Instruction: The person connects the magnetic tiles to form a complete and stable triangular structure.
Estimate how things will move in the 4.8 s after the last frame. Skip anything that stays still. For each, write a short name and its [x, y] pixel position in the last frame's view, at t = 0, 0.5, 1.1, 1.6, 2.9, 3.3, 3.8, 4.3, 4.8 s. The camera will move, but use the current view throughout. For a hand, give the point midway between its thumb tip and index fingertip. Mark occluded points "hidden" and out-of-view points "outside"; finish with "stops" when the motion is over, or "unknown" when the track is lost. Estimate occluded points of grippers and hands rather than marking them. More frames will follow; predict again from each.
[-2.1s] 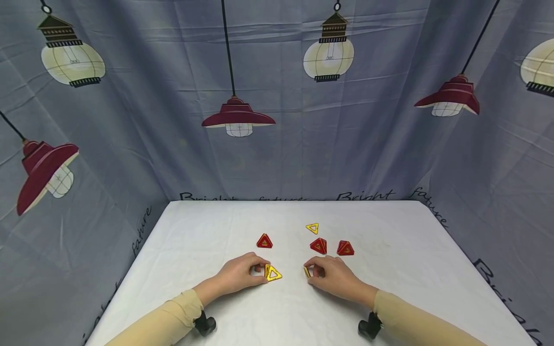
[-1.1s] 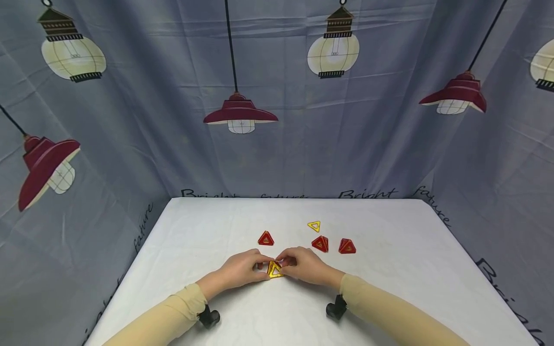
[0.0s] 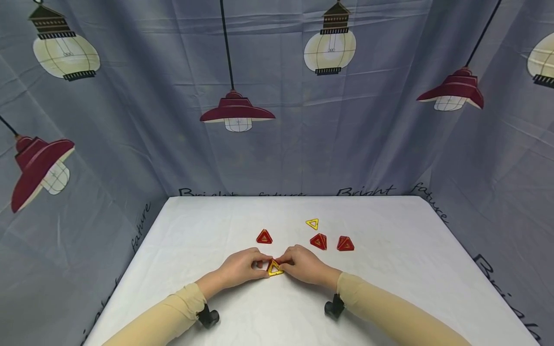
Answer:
right hand: [283, 266] [282, 268] [284, 268] [285, 264] [281, 264] [289, 247] [316, 215] [317, 222] [303, 232]

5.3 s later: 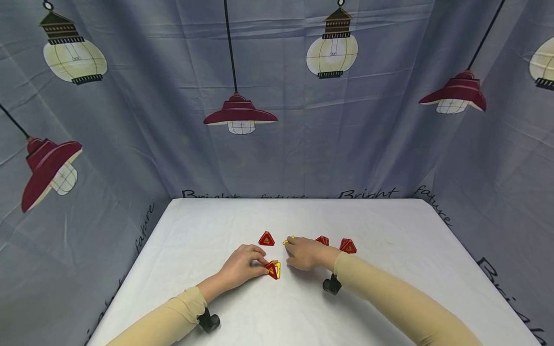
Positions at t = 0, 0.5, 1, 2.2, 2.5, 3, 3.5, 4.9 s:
red and yellow triangular magnetic tile: [287, 242] [294, 260] [307, 271] [312, 273] [311, 272] [308, 270] stops
right hand: [291, 254] [299, 275] [312, 286] [321, 275] [319, 276] [314, 271] [308, 275] [308, 275]

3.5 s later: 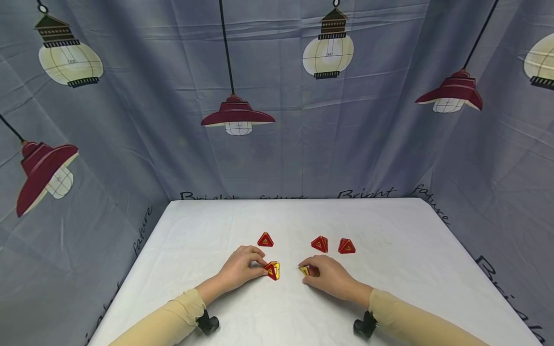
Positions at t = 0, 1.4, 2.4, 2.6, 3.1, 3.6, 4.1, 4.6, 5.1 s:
red and yellow triangular magnetic tile: [305, 271] [303, 273] [285, 270] stops
right hand: [306, 276] [307, 276] [290, 271] stops

